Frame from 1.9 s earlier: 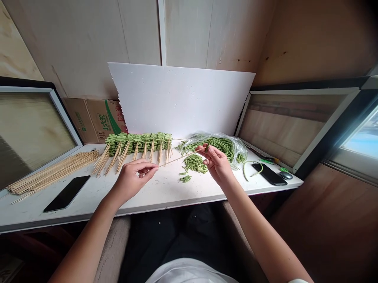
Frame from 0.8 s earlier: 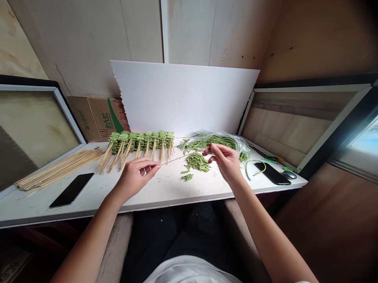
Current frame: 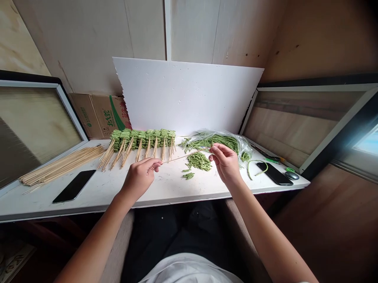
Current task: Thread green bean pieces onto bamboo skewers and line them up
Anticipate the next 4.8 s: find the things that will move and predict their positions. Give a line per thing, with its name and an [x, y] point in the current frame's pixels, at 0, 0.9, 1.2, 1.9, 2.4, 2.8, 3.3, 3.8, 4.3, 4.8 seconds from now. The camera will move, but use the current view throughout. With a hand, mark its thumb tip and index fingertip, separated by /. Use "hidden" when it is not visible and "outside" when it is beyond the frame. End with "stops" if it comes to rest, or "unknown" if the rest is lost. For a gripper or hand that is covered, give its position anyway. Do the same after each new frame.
bamboo skewer: [180, 158] [179, 157] [179, 158] [179, 158] [182, 158] [181, 160] [182, 159] [182, 160] [180, 163] [170, 157]
green bean piece: [213, 149] [211, 149] [208, 148] [208, 149] [212, 147] [205, 151] [207, 149] [198, 153] [195, 155] [178, 152]
left hand: [151, 165]/[161, 165] [153, 164]/[161, 165] [152, 167]/[161, 168] [152, 170]/[163, 169] [164, 165]/[166, 165] [157, 171]/[165, 173] [165, 167]/[167, 169] [168, 167]/[170, 169] [166, 168]/[168, 174] [159, 164]/[162, 166]
right hand: [211, 147]/[211, 147] [210, 147]/[209, 148] [208, 150]/[207, 149] [207, 149]/[206, 150] [212, 146]/[211, 147] [204, 152]/[205, 154] [207, 148]/[207, 151] [198, 154]/[199, 157] [195, 156]/[196, 159] [189, 169]/[189, 169]

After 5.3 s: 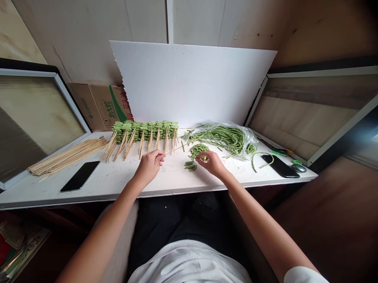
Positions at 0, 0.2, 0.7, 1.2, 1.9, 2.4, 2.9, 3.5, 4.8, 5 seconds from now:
green bean piece: [197, 159] [202, 147] [209, 142] [208, 143] [208, 144] [208, 144] [209, 142] [206, 142] stops
left hand: [161, 156]/[164, 158] [162, 156]/[166, 158] [161, 155]/[165, 157] [160, 156]/[165, 157] [158, 157]/[165, 157] [154, 160]/[164, 158] [164, 155]/[166, 156] [159, 157]/[165, 159] [158, 158]/[164, 160] [159, 162]/[164, 164]
right hand: [195, 159]/[195, 158] [201, 150]/[199, 148] [211, 141]/[208, 141] [210, 142]/[207, 142] [208, 144]/[208, 143] [206, 145]/[207, 144] [210, 141]/[209, 142] [205, 144]/[206, 144] [203, 146]/[205, 142] [203, 146]/[204, 143]

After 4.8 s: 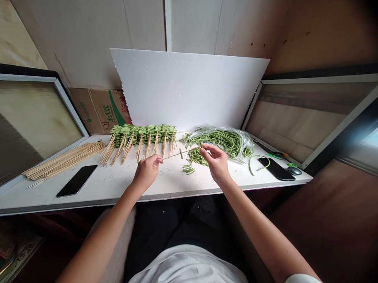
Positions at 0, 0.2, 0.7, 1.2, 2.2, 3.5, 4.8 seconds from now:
green bean piece: [201, 146] [200, 147] [202, 145] [199, 147] [195, 150] [194, 152] [186, 158]
left hand: [156, 162]/[162, 163] [157, 166]/[162, 168] [161, 160]/[162, 164] [156, 167]/[162, 168] [156, 166]/[164, 167] [166, 161]/[166, 164] [161, 162]/[165, 165]
right hand: [200, 149]/[202, 146] [200, 150]/[201, 146] [201, 149]/[203, 146] [198, 151]/[200, 149] [194, 154]/[196, 153] [193, 154]/[195, 154] [186, 161]/[188, 159]

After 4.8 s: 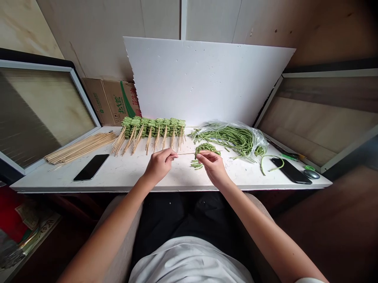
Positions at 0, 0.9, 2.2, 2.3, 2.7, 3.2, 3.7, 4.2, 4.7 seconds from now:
green bean piece: [196, 153] [190, 149] [189, 146] [189, 146] [190, 148] [191, 147] [191, 149] [188, 147] [188, 149]
green bean piece: [197, 153] [193, 149] [192, 145] [192, 145] [192, 147] [193, 146] [193, 148] stops
green bean piece: hidden [197, 165] [214, 142] stops
left hand: [171, 155]/[176, 159] [171, 152]/[171, 154] [171, 151]/[171, 154] [171, 151]/[171, 154] [170, 151]/[171, 155] [170, 151]/[172, 156] [165, 153]/[171, 157] [165, 151]/[170, 153] [163, 157]/[171, 158]
right hand: [197, 155]/[198, 154] [197, 166]/[195, 165] [216, 143]/[212, 143] [215, 143]/[211, 143] [214, 144]/[212, 146] [215, 142]/[214, 144] [214, 144]/[213, 146] [215, 146]/[213, 142] [212, 147]/[211, 145]

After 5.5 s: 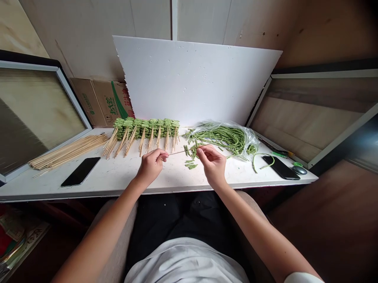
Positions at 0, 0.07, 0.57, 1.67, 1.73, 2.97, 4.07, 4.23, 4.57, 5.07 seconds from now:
bamboo skewer: [180, 152] [180, 152] [180, 152] [173, 149] [173, 148] [174, 147] [178, 150] stops
green bean piece: [185, 150] [186, 150] [185, 150] [178, 147] [177, 147] [178, 146] [182, 148] stops
green bean piece: [187, 150] [188, 150] [187, 150] [179, 146] [179, 146] [180, 146] [184, 148] stops
green bean piece: [197, 148] [195, 149] [191, 150] [181, 146] [181, 146] [181, 146] [185, 148] stops
left hand: [162, 153]/[166, 157] [163, 153]/[167, 157] [163, 154]/[167, 158] [160, 153]/[162, 156] [160, 153]/[162, 156] [157, 149]/[160, 151] [162, 152]/[165, 155] stops
right hand: [198, 150]/[198, 150] [197, 151]/[197, 151] [192, 153]/[192, 153] [207, 145]/[207, 145] [206, 144]/[206, 144] stops

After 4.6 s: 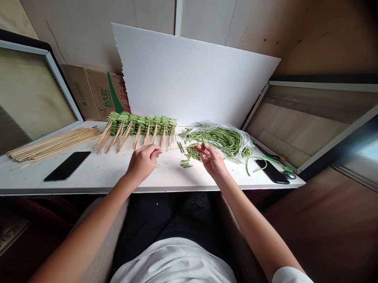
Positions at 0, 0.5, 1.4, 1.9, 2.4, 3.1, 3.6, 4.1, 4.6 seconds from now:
bamboo skewer: [175, 149] [175, 149] [175, 150] [179, 154] [178, 155] [168, 146] [167, 146] [170, 143] [174, 145]
green bean piece: [180, 148] [180, 148] [180, 149] [187, 152] [186, 154] [173, 144] [173, 144] [174, 141] [180, 143]
green bean piece: [181, 147] [181, 148] [182, 148] [188, 152] [188, 153] [175, 144] [174, 143] [176, 140] [181, 143]
green bean piece: [182, 147] [183, 147] [184, 148] [190, 152] [189, 153] [176, 143] [175, 143] [177, 140] [183, 142]
green bean piece: [203, 145] [202, 145] [203, 145] [192, 152] [191, 154] [178, 143] [176, 143] [179, 140] [185, 142]
green bean piece: hidden hidden hidden hidden hidden hidden [185, 160] [204, 146] [207, 140]
left hand: [158, 150]/[161, 153] [158, 151]/[161, 155] [153, 154]/[161, 156] [156, 156]/[166, 159] [156, 157]/[167, 159] [153, 149]/[157, 151] [152, 149]/[156, 151] [152, 146]/[155, 148] [154, 147]/[158, 150]
right hand: [204, 143]/[201, 145] [203, 144]/[201, 146] [203, 146]/[199, 147] [193, 151]/[191, 154] [190, 154]/[189, 156] [189, 162]/[184, 159] [186, 159]/[185, 161] [203, 146]/[203, 146] [207, 140]/[203, 140]

